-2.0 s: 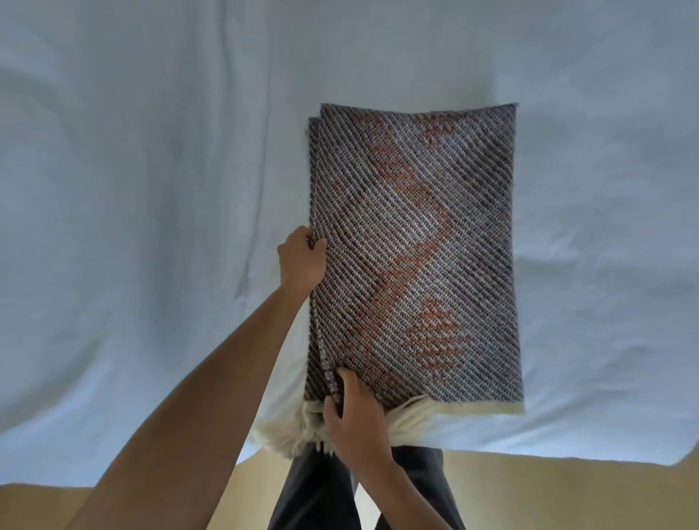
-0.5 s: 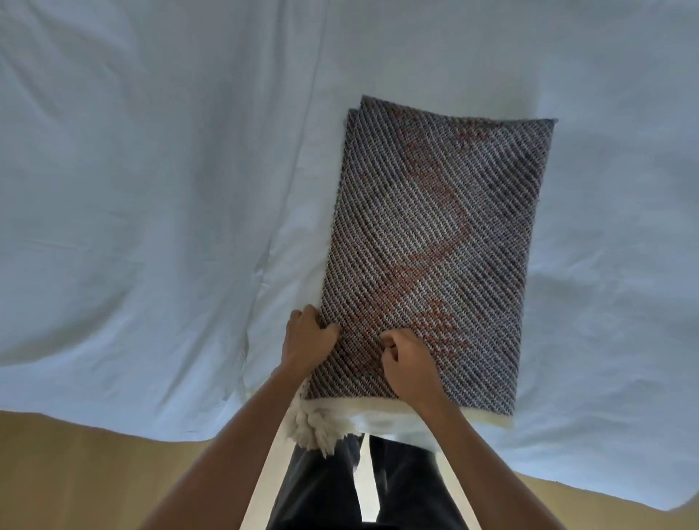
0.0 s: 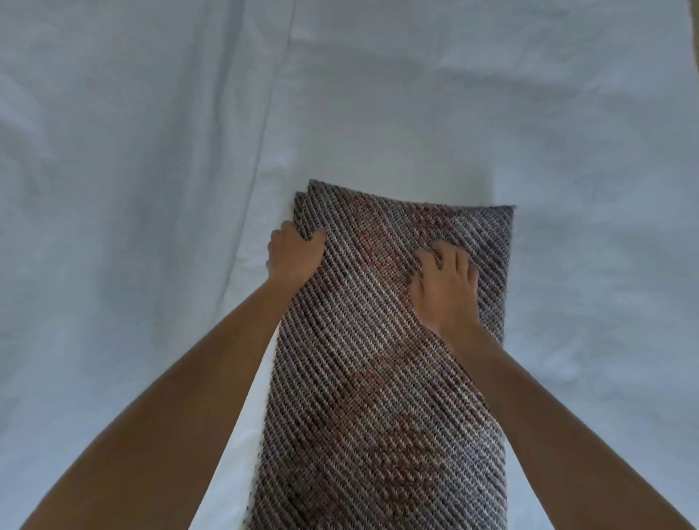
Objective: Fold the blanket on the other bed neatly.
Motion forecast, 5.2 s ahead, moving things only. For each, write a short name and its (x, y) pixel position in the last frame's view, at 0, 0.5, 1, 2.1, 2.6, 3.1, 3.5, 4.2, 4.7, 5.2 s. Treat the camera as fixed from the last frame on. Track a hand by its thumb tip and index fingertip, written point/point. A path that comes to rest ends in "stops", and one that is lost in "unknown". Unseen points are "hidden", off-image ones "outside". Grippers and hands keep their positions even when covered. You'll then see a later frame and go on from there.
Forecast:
grey and orange woven blanket: (388, 366) (389, 346) (386, 349) (396, 441) (379, 453) (381, 465) (381, 465) (381, 465) (381, 467) outside
left hand: (320, 227)/(300, 231) (314, 192)/(296, 188) (334, 235)/(343, 197) (292, 410)/(306, 383) outside/(295, 529) (351, 496)/(343, 478) (374, 427)/(361, 380) (301, 466)/(263, 425) (302, 472)/(272, 443) outside/(275, 503)
right hand: (417, 274)/(422, 251) (452, 236)/(460, 213) (441, 241)/(446, 206) (512, 409)/(509, 385) outside (436, 514)/(434, 487) (392, 432)/(405, 387) (450, 462)/(482, 423) (458, 472)/(489, 452) outside/(516, 521)

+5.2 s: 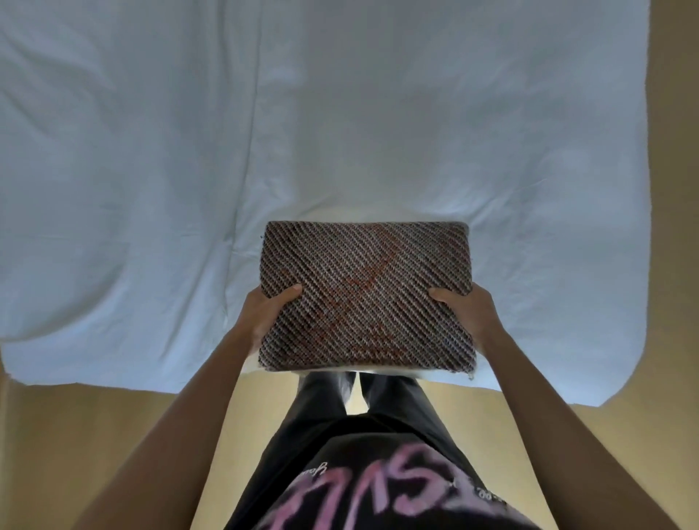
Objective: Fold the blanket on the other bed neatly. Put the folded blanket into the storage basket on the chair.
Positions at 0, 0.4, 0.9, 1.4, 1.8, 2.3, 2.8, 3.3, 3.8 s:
grey and orange woven blanket: (366, 295) (378, 306) (397, 402) outside outside outside outside outside outside
left hand: (301, 287)/(289, 283) (302, 270)/(294, 256) (363, 327)/(361, 297) outside outside outside outside outside outside
right hand: (427, 290)/(437, 282) (459, 317)/(472, 305) (463, 477)/(476, 471) outside outside outside outside outside outside

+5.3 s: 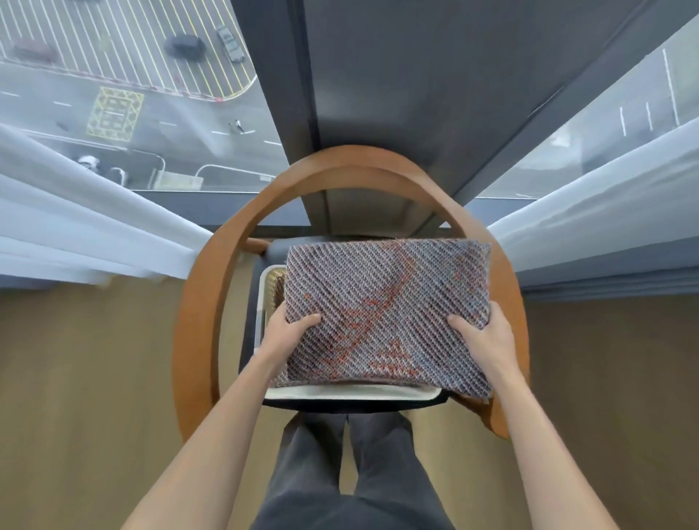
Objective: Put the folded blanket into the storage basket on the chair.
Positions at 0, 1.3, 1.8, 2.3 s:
grey and orange woven blanket: (386, 315) (349, 332) stops
left hand: (320, 314)/(308, 301) (315, 322)/(309, 294) (343, 359)/(343, 326) (315, 340)/(290, 310)
right hand: (449, 314)/(466, 301) (382, 321)/(388, 297) (365, 351)/(366, 321) (384, 321)/(402, 295)

